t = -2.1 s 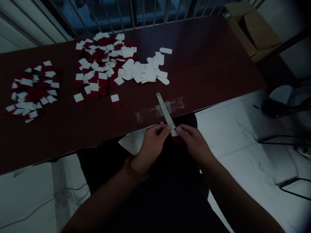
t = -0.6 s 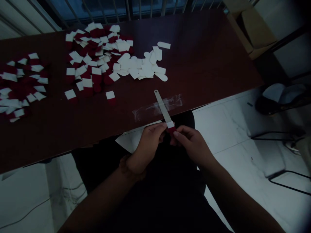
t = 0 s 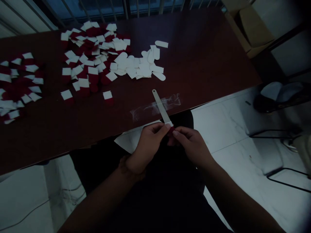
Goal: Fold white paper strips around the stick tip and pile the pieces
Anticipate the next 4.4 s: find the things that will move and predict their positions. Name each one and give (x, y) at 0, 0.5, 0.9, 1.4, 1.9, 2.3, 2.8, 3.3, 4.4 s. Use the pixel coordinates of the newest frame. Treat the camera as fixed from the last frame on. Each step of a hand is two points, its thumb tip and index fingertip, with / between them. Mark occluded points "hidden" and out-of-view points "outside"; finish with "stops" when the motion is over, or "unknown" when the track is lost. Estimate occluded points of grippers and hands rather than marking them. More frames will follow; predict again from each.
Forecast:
white rounded paper strip: (158, 69) (158, 69) (158, 69) (153, 68) (180, 77) (176, 114) (170, 116) hidden (166, 123)
left hand: (170, 124)/(171, 131) (168, 122)/(170, 132) (170, 127)/(173, 134) (167, 132)/(175, 139) (164, 134)/(166, 137) (167, 126)/(168, 122) (166, 125)/(166, 125) (165, 127)/(164, 123) (172, 125)/(176, 129)
right hand: (171, 131)/(170, 138) (171, 130)/(165, 137) (194, 108)/(185, 115) (154, 72)/(155, 68) (179, 75)/(174, 79) (178, 108)/(177, 107) (170, 112)/(165, 110) (169, 118)/(161, 116) (179, 120)/(166, 121)

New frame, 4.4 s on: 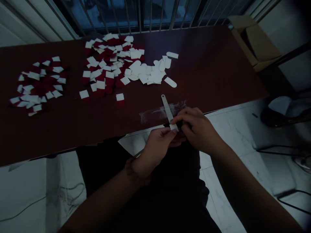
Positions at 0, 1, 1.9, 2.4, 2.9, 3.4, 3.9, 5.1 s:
left hand: (178, 129)/(182, 134) (177, 135)/(177, 137) (176, 134)/(175, 137) (173, 132)/(174, 142) (176, 130)/(175, 138) (176, 129)/(179, 131) (174, 126)/(174, 131) (174, 127)/(176, 130)
right hand: (185, 125)/(172, 125) (180, 135)/(180, 144) (179, 132)/(181, 144) (179, 132)/(178, 143) (179, 132)/(178, 144) (178, 132)/(178, 144) (181, 128)/(180, 138) (180, 125)/(173, 125)

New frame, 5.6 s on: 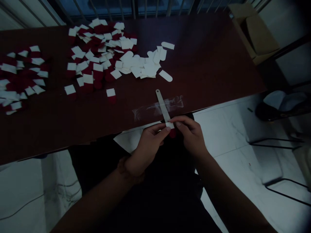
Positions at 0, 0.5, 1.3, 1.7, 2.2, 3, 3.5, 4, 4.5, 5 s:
red and white sleeve piece: (171, 129) (171, 129) (171, 129) (171, 129) (171, 129) (171, 129) (171, 128) (164, 163) hidden hidden
left hand: (171, 127)/(172, 127) (167, 127)/(169, 134) (170, 131)/(170, 130) (172, 132)/(171, 131) (172, 133)/(171, 136) (169, 126)/(169, 127) (168, 123)/(168, 134) (158, 164)/(161, 166) (80, 159)/(91, 155) outside/(10, 135)
right hand: (177, 123)/(170, 122) (177, 125)/(175, 132) (175, 127)/(175, 143) (174, 130)/(173, 145) (173, 131)/(174, 145) (173, 123)/(174, 131) (171, 121)/(176, 134) (161, 164)/(164, 177) (104, 92)/(114, 105) (105, 113)/(119, 122)

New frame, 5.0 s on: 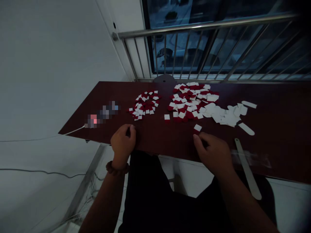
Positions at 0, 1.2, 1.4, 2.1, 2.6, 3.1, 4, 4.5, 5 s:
red and white sleeve piece: hidden hidden hidden hidden hidden (161, 135) (156, 130) (159, 135) (160, 136)
left hand: (133, 126)/(135, 128) (133, 128)/(134, 129) (133, 127)/(134, 129) (141, 126)/(142, 126) (152, 114)/(154, 114) (159, 135)/(160, 133) (156, 131)/(158, 122) (158, 136)/(162, 132) (161, 135)/(158, 140)

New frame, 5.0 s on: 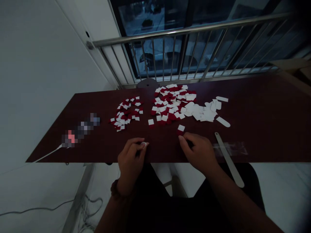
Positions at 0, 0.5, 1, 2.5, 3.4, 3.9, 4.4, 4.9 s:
red and white sleeve piece: (144, 145) (144, 143) (145, 145) (237, 184) (242, 182) (242, 179) (243, 179) (241, 174)
left hand: (145, 144)/(143, 150) (145, 142)/(142, 148) (146, 144)/(147, 144) (247, 185)/(240, 185) (252, 183)/(245, 183) (235, 164)/(234, 169) (241, 170)/(240, 176) (241, 172)/(238, 175)
right hand: (180, 137)/(187, 148) (180, 137)/(187, 147) (180, 138)/(187, 148) (245, 190)/(241, 182) (243, 178)/(243, 181) (251, 172)/(249, 184) (247, 174)/(250, 188) (244, 169)/(247, 178)

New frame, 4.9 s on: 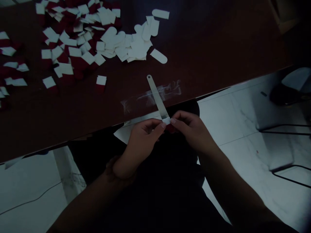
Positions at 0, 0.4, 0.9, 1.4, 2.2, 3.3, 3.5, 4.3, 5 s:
white rounded paper strip: (159, 56) (159, 56) (159, 56) (159, 56) (159, 56) (159, 56) (159, 56) (169, 79) (204, 94)
left hand: (166, 123)/(167, 125) (169, 126)/(167, 132) (168, 119)/(164, 127) (158, 115)/(161, 124) (163, 117)/(162, 126) (97, 138)/(106, 133) (58, 110)/(63, 108) (59, 107)/(63, 106) (60, 113)/(65, 111)
right hand: (169, 119)/(171, 126) (170, 118)/(171, 130) (170, 127)/(168, 140) (169, 114)/(170, 125) (168, 121)/(171, 129) unknown

